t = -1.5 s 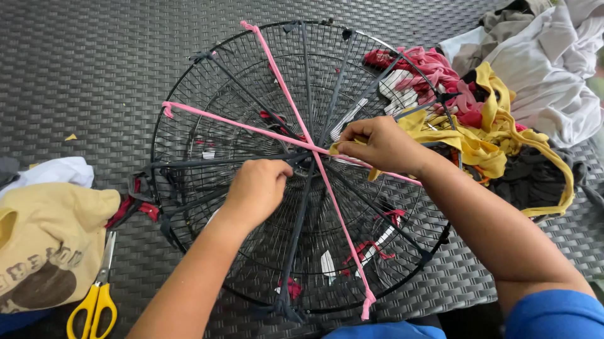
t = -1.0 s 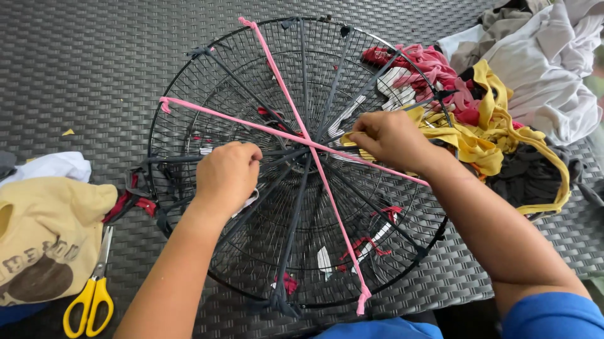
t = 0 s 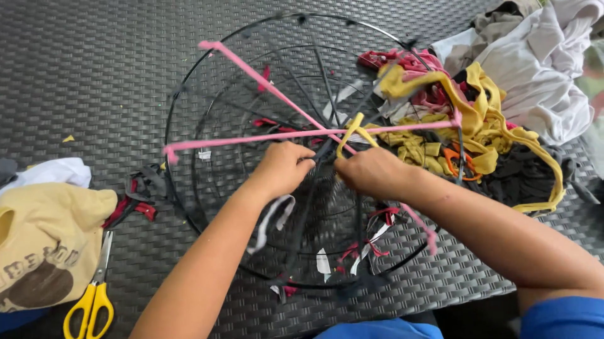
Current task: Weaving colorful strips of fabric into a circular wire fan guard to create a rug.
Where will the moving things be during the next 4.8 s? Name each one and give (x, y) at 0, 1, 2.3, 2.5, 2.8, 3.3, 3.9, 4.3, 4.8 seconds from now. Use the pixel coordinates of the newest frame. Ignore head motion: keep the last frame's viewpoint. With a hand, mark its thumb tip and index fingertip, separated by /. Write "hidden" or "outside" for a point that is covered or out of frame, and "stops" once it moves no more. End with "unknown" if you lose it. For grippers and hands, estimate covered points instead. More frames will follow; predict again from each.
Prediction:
narrow yellow fabric strip: (356, 130) (348, 120) (342, 146) (342, 140) (340, 142) (329, 135) (332, 127) (327, 129) (321, 134)
left hand: (309, 163)/(314, 159) (325, 162)/(334, 153) (318, 142)/(322, 141) (321, 136)/(323, 138) (316, 135)/(318, 135) (313, 131)/(317, 127) (315, 135)/(318, 135) stops
right hand: (350, 173)/(349, 171) (335, 166)/(337, 166) (351, 138)/(347, 131) (358, 130)/(344, 99) (352, 128)/(341, 136) (337, 126)/(327, 109) (310, 170)/(302, 154) (341, 120)/(335, 112) (324, 136)/(320, 131)

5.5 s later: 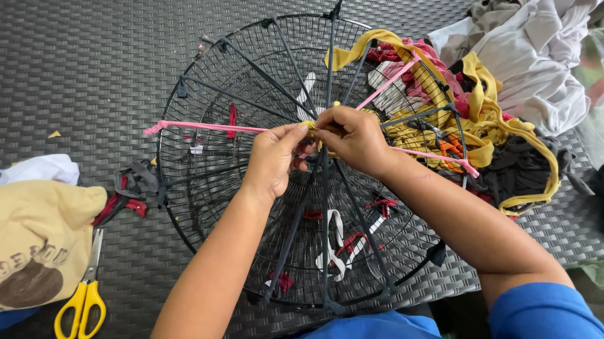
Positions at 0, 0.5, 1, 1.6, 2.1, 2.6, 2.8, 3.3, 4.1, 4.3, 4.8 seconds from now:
narrow yellow fabric strip: (313, 129) (309, 128) (315, 130) (317, 133) (313, 139) (313, 142) (314, 141) (311, 131) (293, 134) (297, 138) (300, 123)
left hand: (305, 127)/(308, 127) (305, 130)/(311, 130) (309, 138)/(314, 131) (310, 134)/(313, 127) (309, 141)/(316, 133) (309, 140)/(315, 137) (307, 135)/(311, 137) (284, 120)/(293, 122) (269, 122)/(267, 144) (258, 97)/(254, 126) (255, 126)/(262, 120)
right hand: (318, 135)/(318, 129) (313, 134)/(309, 129) (315, 137)/(317, 129) (318, 137)/(315, 133) (319, 139)/(313, 134) (318, 141)/(314, 137) (321, 138)/(317, 135) (322, 134)/(318, 131) (319, 134)/(314, 130) (314, 129)/(310, 124) (346, 135)/(341, 129)

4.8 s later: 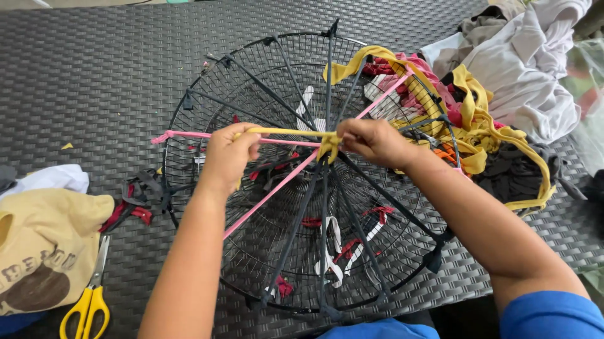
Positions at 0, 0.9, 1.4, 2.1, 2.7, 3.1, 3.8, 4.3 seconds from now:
narrow yellow fabric strip: (300, 134) (300, 138) (327, 137) (324, 110) (335, 109) (354, 118) (356, 120) (349, 119)
left hand: (257, 137)/(264, 131) (279, 129)/(279, 128) (323, 128)/(327, 128) (307, 156)/(318, 153) (323, 163)/(320, 156) (327, 172)/(324, 161) (319, 166)/(317, 160) (323, 167)/(316, 164)
right hand: (344, 144)/(340, 138) (332, 152)/(327, 140) (318, 161)/(327, 158) (355, 104)/(354, 128) (367, 91)/(367, 115) (392, 85)/(394, 89) (350, 155)/(336, 145) (318, 164)/(327, 158)

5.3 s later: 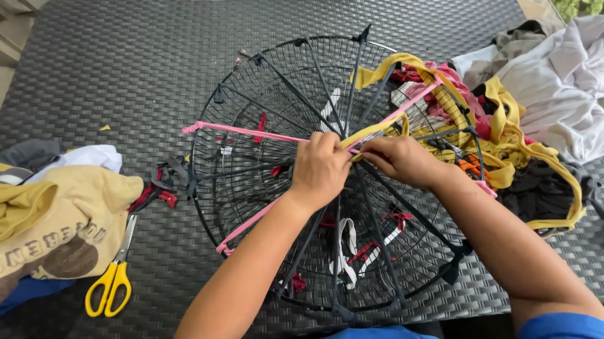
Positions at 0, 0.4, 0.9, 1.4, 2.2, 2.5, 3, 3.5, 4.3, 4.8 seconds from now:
round black wire fan guard with fabric spokes: (338, 169) (338, 169) (338, 169) (338, 169) (338, 169) (338, 169) (338, 169) (330, 169) (316, 172) (312, 170)
narrow yellow fabric strip: (374, 130) (368, 135) (366, 132) (353, 137) (360, 133) (361, 130) (358, 130) (361, 127) (336, 143) (339, 143)
left hand: (349, 164)/(345, 160) (343, 174)/(334, 182) (336, 164)/(347, 166) (340, 167)/(345, 168) (336, 171)/(347, 185) (335, 167)/(345, 172) (340, 164)/(340, 159) (336, 155)/(330, 151) (317, 160)/(315, 154) (336, 166)/(337, 153)
right hand: (368, 158)/(368, 154) (367, 160)/(363, 156) (364, 160)/(362, 153) (363, 152)/(358, 143) (341, 158)/(340, 160) (345, 160)/(341, 157) (367, 159)/(364, 152) (354, 172)/(355, 167) (345, 172)/(345, 164) (355, 169)/(364, 173)

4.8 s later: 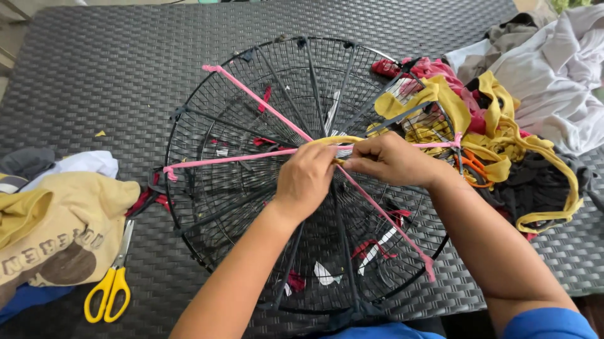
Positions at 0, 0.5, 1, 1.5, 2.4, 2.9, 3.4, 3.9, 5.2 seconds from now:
narrow yellow fabric strip: (336, 141) (358, 142) (358, 141) (359, 141) (356, 133) (323, 168) (324, 164) (365, 138) (354, 143)
left hand: (334, 164)/(334, 151) (334, 172)/(337, 155) (314, 165)/(329, 155) (310, 166)/(324, 143) (324, 180)/(323, 169) (306, 175)/(321, 163) (308, 173)/(320, 161) (306, 175)/(319, 161) (317, 172)/(316, 178)
right hand: (352, 167)/(362, 171) (417, 93)/(412, 113) (415, 101)/(412, 82) (396, 150)/(393, 116) (364, 108)/(361, 105) (327, 191)/(318, 190) (341, 180)/(327, 174) (402, 95)/(400, 89) (337, 182)/(335, 168)

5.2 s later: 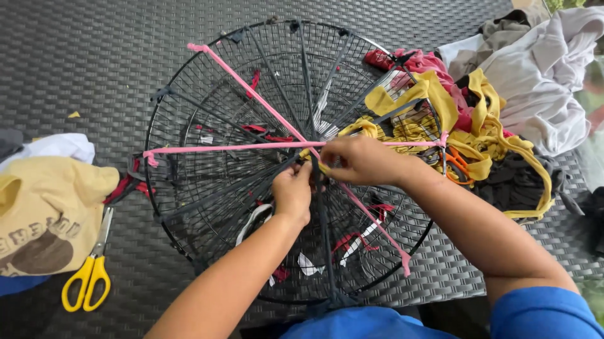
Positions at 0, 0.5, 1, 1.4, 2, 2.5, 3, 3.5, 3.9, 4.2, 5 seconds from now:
narrow yellow fabric strip: (347, 135) (345, 132) (328, 153) (325, 150) (353, 130) (333, 170) (325, 158) (329, 173) (329, 169) (332, 167) (332, 160)
left hand: (309, 162)/(307, 169) (308, 158)/(317, 159) (308, 151)/(314, 156) (316, 147)/(318, 153) (314, 156)/(312, 154) (313, 156)/(313, 155) (312, 159)/(311, 156) (313, 157)/(313, 154) (313, 155)/(316, 156) (314, 155)/(317, 155) (310, 158)/(310, 154)
right hand: (329, 175)/(328, 161) (329, 168)/(333, 163) (336, 147)/(344, 154) (331, 146)/(335, 147) (378, 119)/(370, 114) (354, 179)/(327, 169) (338, 151)/(333, 145) (338, 171)/(329, 160) (343, 165)/(332, 158) (356, 155)/(336, 143) (353, 130)/(342, 131)

